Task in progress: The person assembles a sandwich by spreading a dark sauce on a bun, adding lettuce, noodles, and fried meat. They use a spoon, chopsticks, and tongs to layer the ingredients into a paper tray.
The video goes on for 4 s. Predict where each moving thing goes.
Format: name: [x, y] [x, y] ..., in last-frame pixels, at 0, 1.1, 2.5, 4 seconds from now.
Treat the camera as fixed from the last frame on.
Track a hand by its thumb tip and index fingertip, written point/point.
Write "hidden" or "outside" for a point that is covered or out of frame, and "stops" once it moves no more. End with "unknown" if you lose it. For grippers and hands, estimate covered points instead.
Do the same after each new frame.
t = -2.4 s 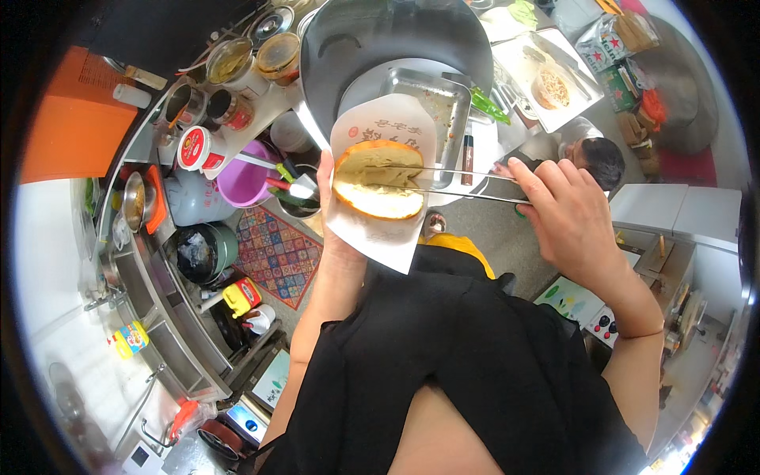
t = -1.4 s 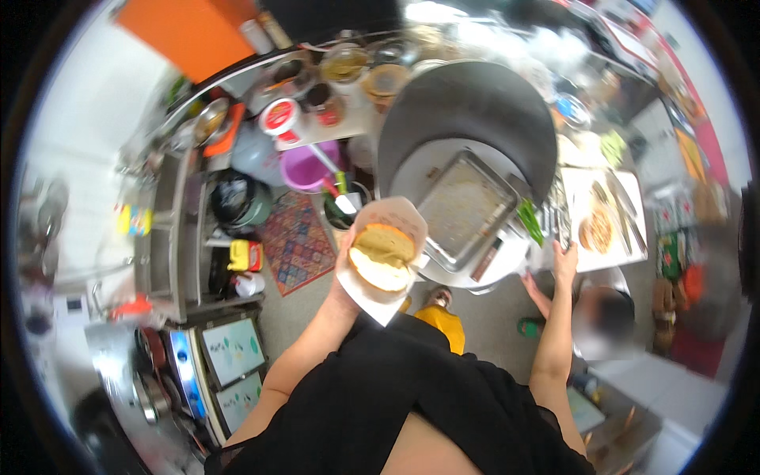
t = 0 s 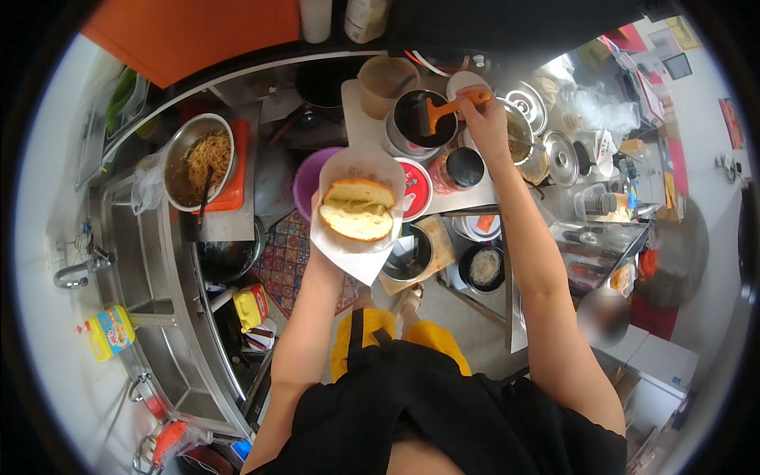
split bun in white paper wrapper: [357, 211] [369, 175] [359, 171] [377, 160]
orange-handled sauce brush: [446, 109] [434, 128] [478, 151] [434, 214]
left hand: [325, 188]/[354, 175] [336, 152]/[367, 140] [325, 155]/[354, 140] [353, 142]/[377, 130]
right hand: [462, 98]/[459, 97] [436, 133]/[432, 124] [492, 179]/[492, 163] [458, 250]/[452, 231]

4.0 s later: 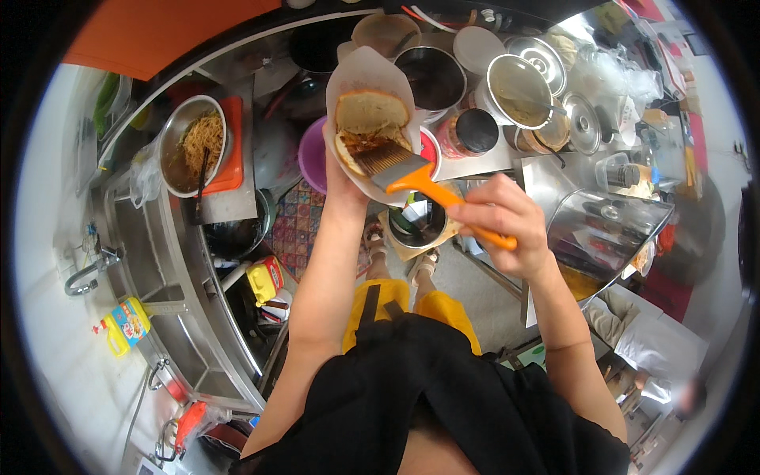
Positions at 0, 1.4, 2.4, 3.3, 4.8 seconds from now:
orange-handled sauce brush: [435, 191] [474, 70] [433, 106] [460, 76] [488, 68]
right hand: [464, 232]/[455, 212] [509, 69]/[500, 63] [464, 96]/[453, 87] [470, 68]/[473, 66] [528, 67]/[517, 61]

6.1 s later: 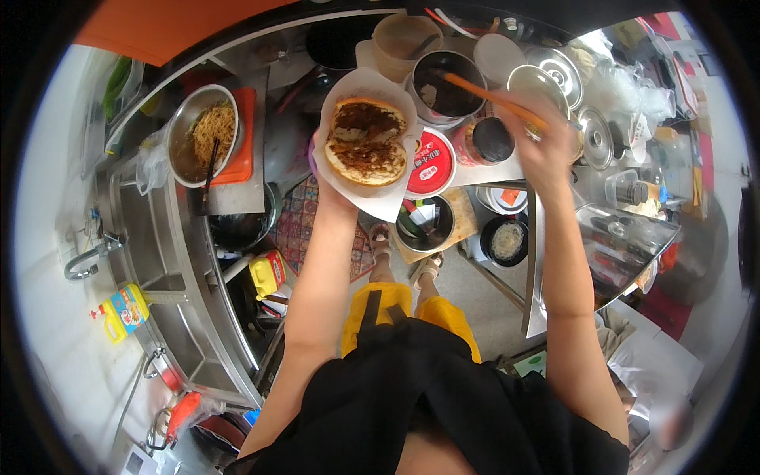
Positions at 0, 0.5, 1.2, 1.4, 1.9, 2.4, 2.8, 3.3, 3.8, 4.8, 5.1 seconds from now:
split bun in white paper wrapper: [366, 141] [376, 127] [381, 130] [362, 133] [373, 138] [397, 144] [368, 133] [369, 148] [385, 150] [487, 170] [484, 180]
orange-handled sauce brush: [484, 95] [446, 205] [439, 221] [489, 113] [504, 148] [450, 190] [510, 158] [440, 99] stops
metal spoon: [557, 117] [557, 117] [557, 117] [557, 117] [557, 117] [557, 117] [557, 117] [557, 117] [550, 110] [632, 178] [627, 189]
left hand: [327, 123]/[358, 104] [342, 107]/[372, 92] [342, 113]/[379, 97] [325, 116]/[357, 98] [328, 120]/[365, 100] [351, 116]/[393, 102] [329, 119]/[361, 101] [333, 134]/[368, 117] [341, 132]/[383, 115] [455, 135]/[498, 130] [456, 141]/[499, 138]
right hand: [504, 111]/[502, 96] [478, 250]/[480, 229] [471, 266]/[467, 247] [508, 132]/[507, 117] [521, 179]/[524, 162] [467, 225]/[465, 203] [519, 189]/[525, 167] [516, 117]/[514, 101] [558, 118]/[557, 116] [647, 196]/[648, 186] [644, 205]/[646, 206]

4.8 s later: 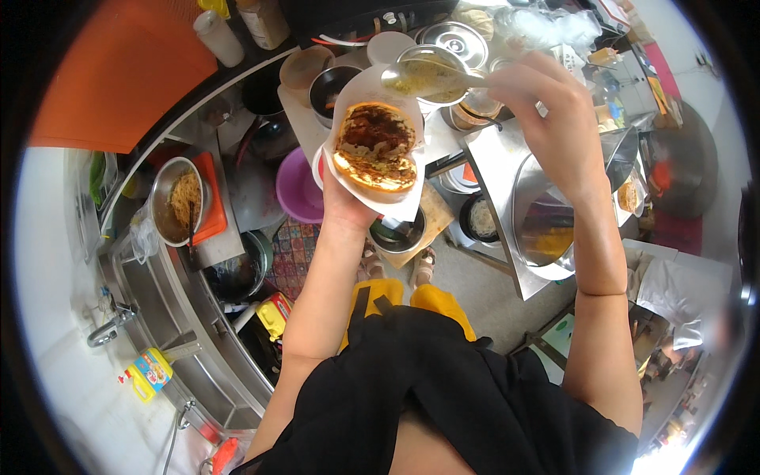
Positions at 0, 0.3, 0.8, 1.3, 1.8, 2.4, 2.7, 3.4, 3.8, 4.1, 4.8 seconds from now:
split bun in white paper wrapper: [376, 147] [377, 156] [364, 181] [367, 237] [477, 323] [566, 341] [561, 321] [555, 268] [559, 268] stops
metal spoon: [457, 81] [436, 90] [467, 87] [460, 102] hidden hidden hidden hidden hidden hidden hidden
clear plastic lettuce bag: hidden hidden hidden hidden hidden [583, 208] [583, 208] [580, 196] [581, 197] [588, 196] [603, 208]
left hand: [337, 131]/[374, 112] [339, 135]/[377, 118] [334, 157]/[363, 136] [351, 214]/[384, 209] [478, 300]/[494, 292] [571, 319]/[571, 323] [562, 297]/[564, 305] [551, 248]/[551, 255] [556, 249]/[554, 256] stops
right hand: [502, 89]/[500, 81] [494, 97]/[492, 96] [480, 98]/[481, 96] [465, 159]/[471, 149] [490, 322]/[490, 316] [545, 327]/[545, 325] [562, 287]/[560, 285] [557, 184]/[557, 183] [545, 195]/[546, 188] [552, 185]/[551, 183] [565, 180]/[562, 179]

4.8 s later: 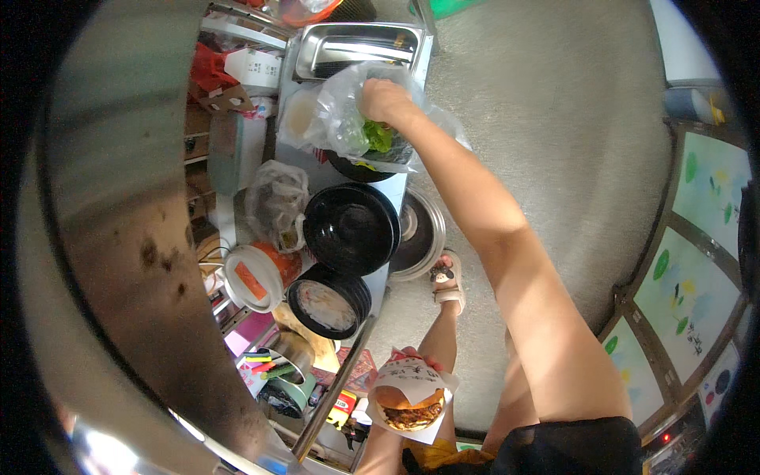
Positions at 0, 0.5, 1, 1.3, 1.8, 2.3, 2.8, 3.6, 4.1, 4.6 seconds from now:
split bun in white paper wrapper: [410, 403] [415, 422] [412, 429] [407, 434] outside hidden hidden hidden hidden hidden
clear plastic lettuce bag: [370, 116] [391, 187] [294, 187] hidden hidden hidden hidden hidden hidden hidden
green lettuce leaf: hidden hidden [368, 149] [394, 146] hidden hidden hidden hidden hidden hidden
left hand: [369, 372]/[412, 352] [364, 391]/[417, 369] [366, 396]/[412, 379] [359, 402]/[406, 386] outside unknown
right hand: [366, 104]/[370, 102] [408, 140]/[409, 132] [363, 134]/[359, 120] [398, 135]/[405, 125] unknown

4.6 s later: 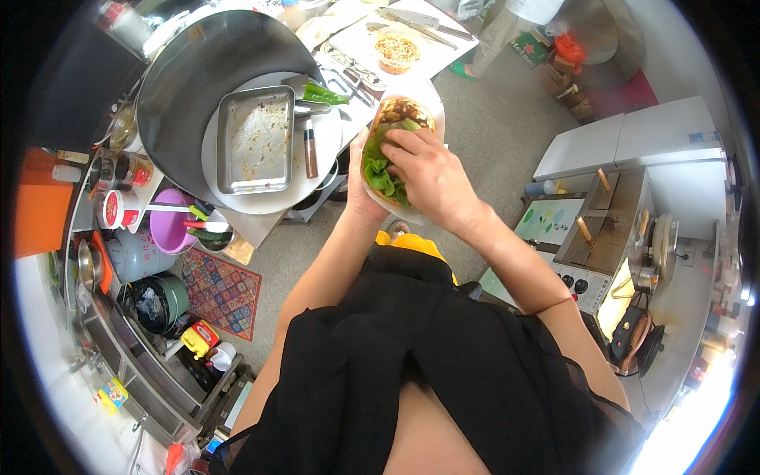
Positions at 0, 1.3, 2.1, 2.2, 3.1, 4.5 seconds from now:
split bun in white paper wrapper: [401, 145] [375, 139] [206, 272] [183, 284] [98, 223] [93, 209]
orange-handled sauce brush: hidden hidden [78, 205] [78, 205] [86, 168] [58, 239]
green lettuce leaf: [387, 164] [362, 153] [213, 278] [191, 289] [102, 226] [95, 213]
left hand: [360, 131]/[395, 115] [348, 118]/[381, 102] [185, 291]/[189, 256] [172, 302]/[173, 275] [95, 233]/[93, 218] [88, 218]/[87, 202]
right hand: [400, 170]/[389, 151] [392, 158]/[383, 148] [194, 191]/[185, 187] [151, 212]/[146, 209] [92, 154]/[96, 151] [86, 219]/[79, 221]

